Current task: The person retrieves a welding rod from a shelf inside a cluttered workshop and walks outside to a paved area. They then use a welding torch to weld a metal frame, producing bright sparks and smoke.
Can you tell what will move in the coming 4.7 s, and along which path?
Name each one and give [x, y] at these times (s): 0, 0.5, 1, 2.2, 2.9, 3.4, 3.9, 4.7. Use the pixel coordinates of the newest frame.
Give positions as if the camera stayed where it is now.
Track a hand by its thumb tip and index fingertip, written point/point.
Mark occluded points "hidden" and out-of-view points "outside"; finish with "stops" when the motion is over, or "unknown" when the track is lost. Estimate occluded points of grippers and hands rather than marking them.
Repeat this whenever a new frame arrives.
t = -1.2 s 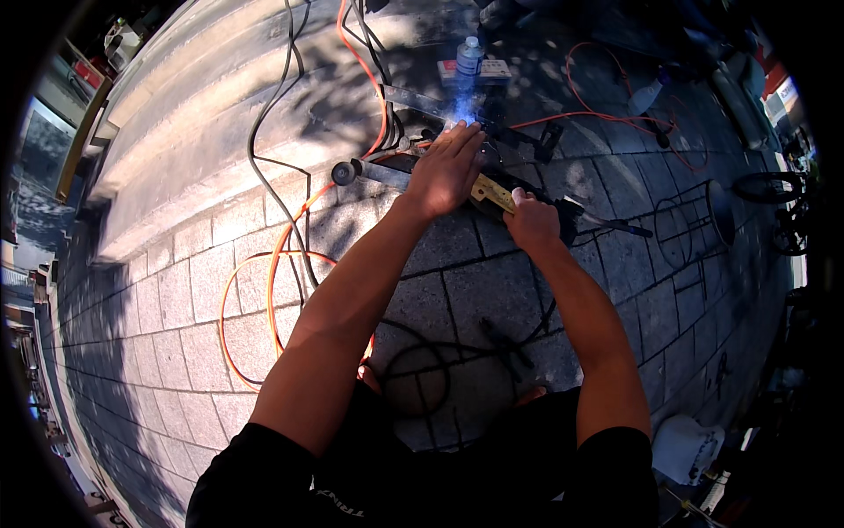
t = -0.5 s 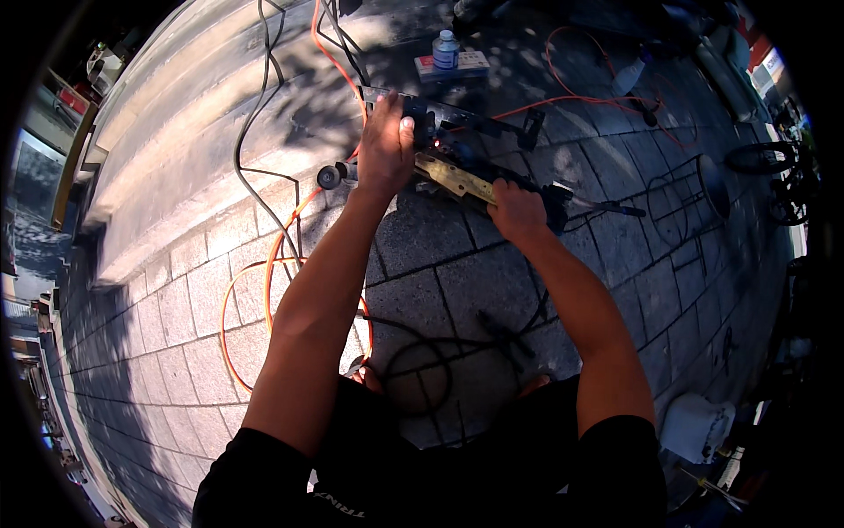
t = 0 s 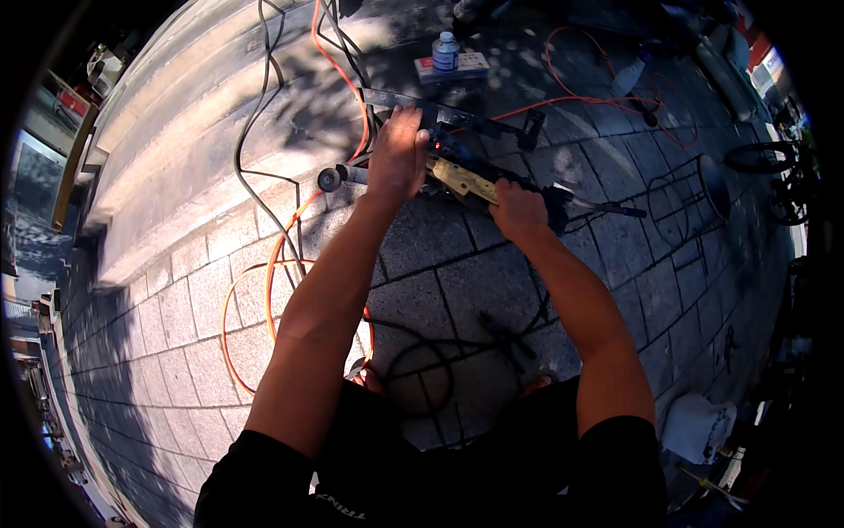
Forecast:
left hand: [425, 134]/[420, 111] [460, 155]/[458, 128] [463, 154]/[460, 127] [437, 143]/[434, 119] [458, 154]/[455, 128] [428, 126]/[421, 102] [416, 127]/[411, 105] [447, 151]/[444, 126]

